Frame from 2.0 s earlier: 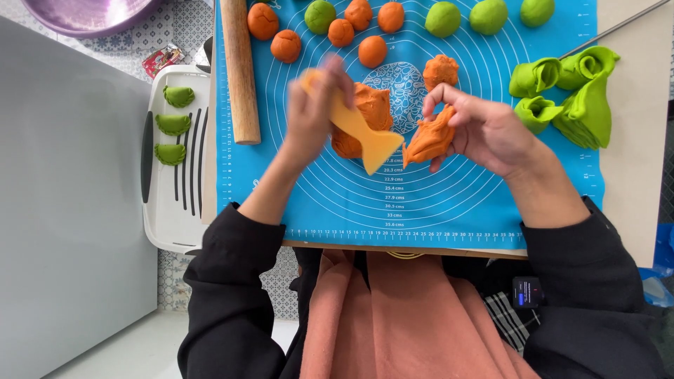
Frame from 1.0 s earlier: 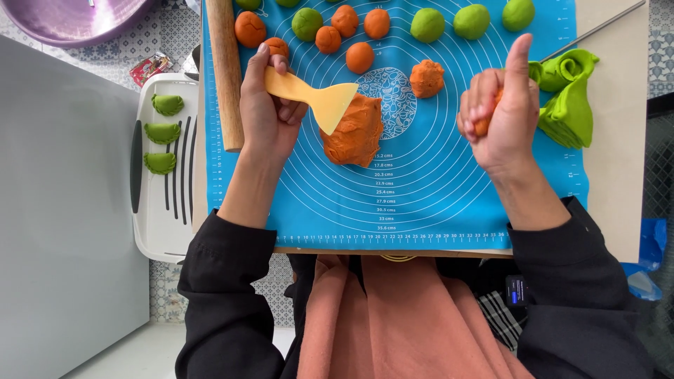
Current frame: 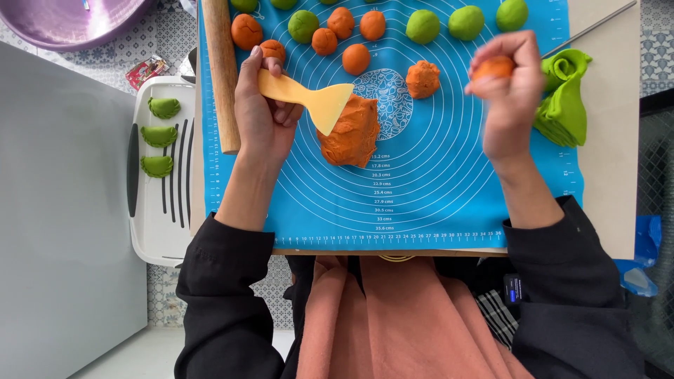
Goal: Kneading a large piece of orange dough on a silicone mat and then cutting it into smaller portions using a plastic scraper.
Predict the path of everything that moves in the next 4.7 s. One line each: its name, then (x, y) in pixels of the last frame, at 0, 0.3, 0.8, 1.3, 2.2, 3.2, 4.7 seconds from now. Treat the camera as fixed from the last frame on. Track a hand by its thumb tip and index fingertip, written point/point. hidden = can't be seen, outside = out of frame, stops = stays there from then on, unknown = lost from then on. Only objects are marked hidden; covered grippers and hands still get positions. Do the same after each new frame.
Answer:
yellow plastic scraper: (305, 97) (307, 112) (334, 154) (337, 151) (349, 142) (358, 138) (375, 114)
large orange dough lump: (350, 132) (350, 132) (350, 132) (351, 127) (352, 121) (354, 118) (344, 116)
small orange dough piece: (492, 72) (462, 75) stops
left hand: (258, 47)/(279, 75) (244, 56)/(281, 94) (322, 153)/(339, 163) (354, 140)/(358, 153) (372, 126)/(368, 148) (383, 119)/(379, 121) (391, 98)/(371, 128)
right hand: (496, 76)/(484, 69) (446, 89)/(465, 45) (358, 159)/(377, 114) (348, 169)/(376, 108) (351, 169)/(373, 109) (357, 160)/(397, 80) (363, 161)/(401, 84)

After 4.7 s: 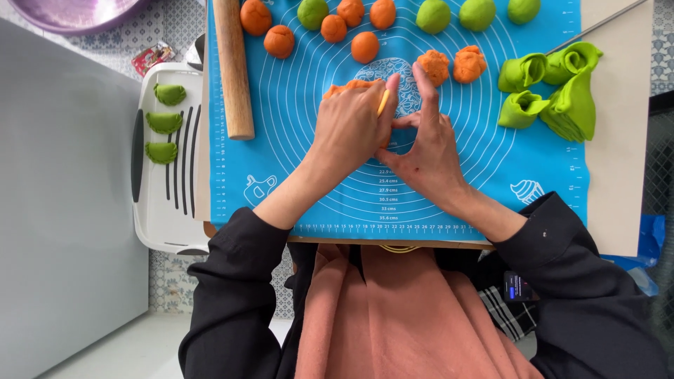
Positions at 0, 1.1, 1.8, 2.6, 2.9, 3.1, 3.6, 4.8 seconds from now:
yellow plastic scraper: (383, 102) (352, 137) (347, 121) (315, 126) (321, 138) (338, 140) (377, 139) (326, 141)
small orange dough piece: hidden (387, 151) (419, 119) (421, 123) (409, 134) (402, 137) (401, 145) hidden
left hand: (400, 86)/(378, 116) (378, 123)/(370, 144) (337, 78)/(361, 114) (299, 93)/(328, 125) (359, 131)/(350, 147) (372, 128)/(359, 151) (395, 135)/(381, 148) (360, 127)/(341, 156)
right hand: (369, 150)/(410, 72) (368, 158)/(383, 150) (422, 124)/(412, 103) (397, 126)/(394, 115) (375, 145)/(381, 124) (363, 155)/(378, 128) (360, 162)/(377, 130) (361, 168)/(364, 164)

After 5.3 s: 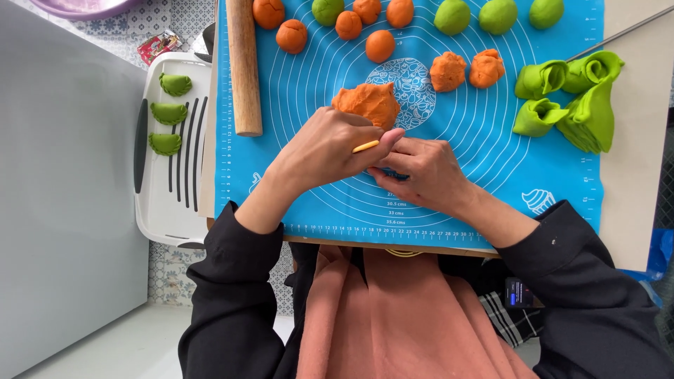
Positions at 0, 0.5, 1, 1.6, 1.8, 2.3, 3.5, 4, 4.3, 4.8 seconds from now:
yellow plastic scraper: (365, 146) (351, 131) (344, 137) (340, 116) (339, 114) (340, 112) (322, 100) (318, 98) (315, 100) (293, 96)
large orange dough lump: (368, 108) (368, 108) (368, 108) (368, 108) (368, 108) (368, 108) (368, 108) (368, 108) (368, 108) (358, 125)
small orange dough piece: hidden hidden hidden (435, 120) (455, 124) (479, 119) (461, 75) (427, 58) (410, 50) (413, 50)
left hand: (395, 142)/(375, 156) (378, 128)/(360, 151) (377, 128)/(356, 149) (348, 74)/(360, 115) (342, 74)/(360, 109) (341, 72)/(360, 105) (309, 60)/(343, 91) (308, 59)/(341, 87) (291, 60)/(336, 91) (234, 65)/(308, 79)
right hand: (371, 168)/(372, 165) (372, 168)/(377, 170) (377, 168)/(385, 170) (448, 117)/(451, 108) (456, 94)/(441, 116) (500, 67)/(467, 115) (451, 101)/(456, 45) (424, 68)/(425, 42) (410, 60)/(411, 17) (352, 159)/(362, 85)

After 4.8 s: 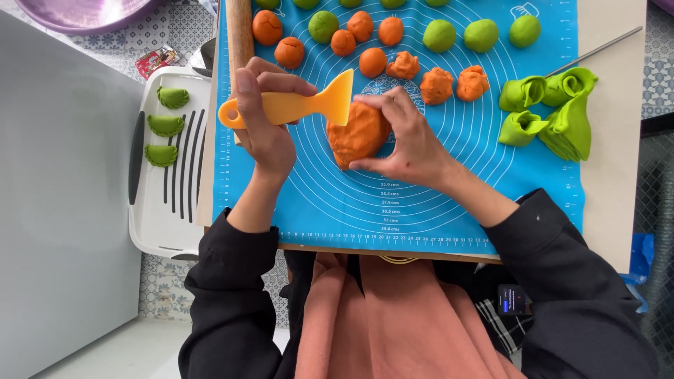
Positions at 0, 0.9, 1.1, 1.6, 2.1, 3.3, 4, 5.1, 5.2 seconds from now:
yellow plastic scraper: (295, 107) (299, 109) (312, 120) (350, 140) (364, 130) (352, 126) (362, 123) (345, 142) (344, 142)
large orange dough lump: (358, 133) (362, 133) (358, 138) (367, 136) (380, 137) (374, 136) (362, 127) (370, 127) (369, 128)
left hand: (241, 79)/(308, 92) (251, 67)/(302, 73) (283, 74)/(325, 86) (336, 120)/(354, 124) (352, 107)/(364, 118) (334, 113)/(349, 109) (381, 131)/(367, 145) (361, 131)/(370, 141) (360, 130)/(369, 140)
right hand: (349, 168)/(358, 98) (355, 146)/(384, 123) (357, 153)/(380, 129) (367, 148)/(381, 114) (378, 138)/(386, 114) (376, 139)/(384, 113) (392, 151)/(397, 126) (381, 140)/(390, 118) (378, 141)/(388, 119)

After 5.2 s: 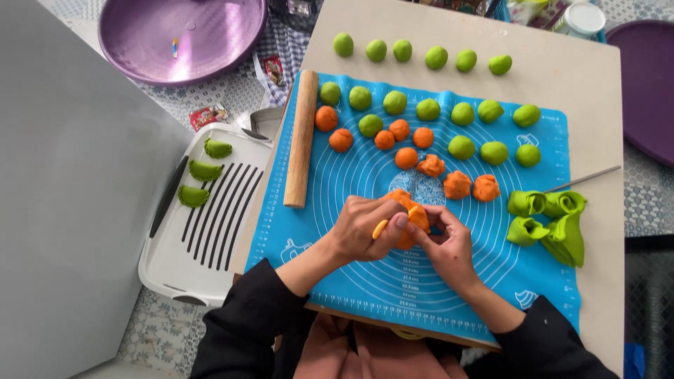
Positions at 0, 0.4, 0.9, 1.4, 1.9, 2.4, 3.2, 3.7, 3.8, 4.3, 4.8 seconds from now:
yellow plastic scraper: (384, 225) (383, 228) (382, 221) (386, 216) (404, 220) (398, 205) (404, 209) (383, 192) (380, 196) (397, 234) (407, 220)
large orange dough lump: (403, 216) (402, 224) (394, 236) (406, 232) (437, 241) (428, 245) (435, 241) (420, 243) (420, 240) (419, 222) (428, 229)
small orange dough piece: hidden hidden hidden hidden hidden hidden hidden hidden hidden (428, 232) (418, 254)
left hand: (400, 219)/(404, 227) (399, 227)/(407, 227) (396, 215)/(403, 222) (379, 194)/(394, 204) (407, 208)/(410, 213) (396, 179)/(404, 195) (419, 203)/(418, 208) (365, 158)/(388, 185) (360, 163)/(383, 189) (408, 218)/(410, 231) (422, 212)/(415, 221)
right hand: (405, 225)/(413, 208) (405, 226)/(413, 208) (406, 225)/(414, 207) (407, 226)/(414, 209) (414, 220)/(416, 206) (419, 223)/(417, 210) (421, 221)/(418, 211) (411, 243)/(423, 224) (409, 246)/(426, 223) (409, 243)/(428, 225) (410, 258)/(422, 256)

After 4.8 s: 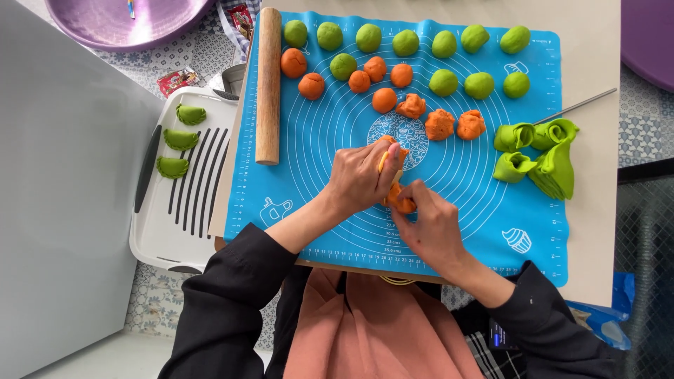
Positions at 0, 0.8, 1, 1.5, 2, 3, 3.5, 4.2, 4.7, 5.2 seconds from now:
yellow plastic scraper: (383, 162) (378, 184) (394, 191) (381, 174) (347, 140) (342, 139) (346, 146) (366, 185) (386, 175) (392, 168)
small orange dough piece: (400, 200) (408, 199) (411, 200) (452, 189) (457, 189) (477, 178) (465, 167) (449, 153) stops
left hand: (397, 152)/(392, 164) (385, 170)/(392, 184) (413, 178)/(404, 183) (375, 138)/(386, 164) (297, 99)/(335, 119) (293, 99)/(327, 116) (296, 107)/(337, 127) (381, 176)/(381, 191) (410, 169)/(399, 182) (416, 160)/(404, 171)
right hand: (393, 205)/(404, 201) (391, 206)/(409, 195) (388, 204)/(407, 194) (436, 178)/(421, 161) (472, 138)/(442, 193) (485, 130)/(468, 183) (446, 155)/(442, 143) (381, 200)/(400, 181) (381, 200)/(396, 199) (383, 201)/(396, 200)

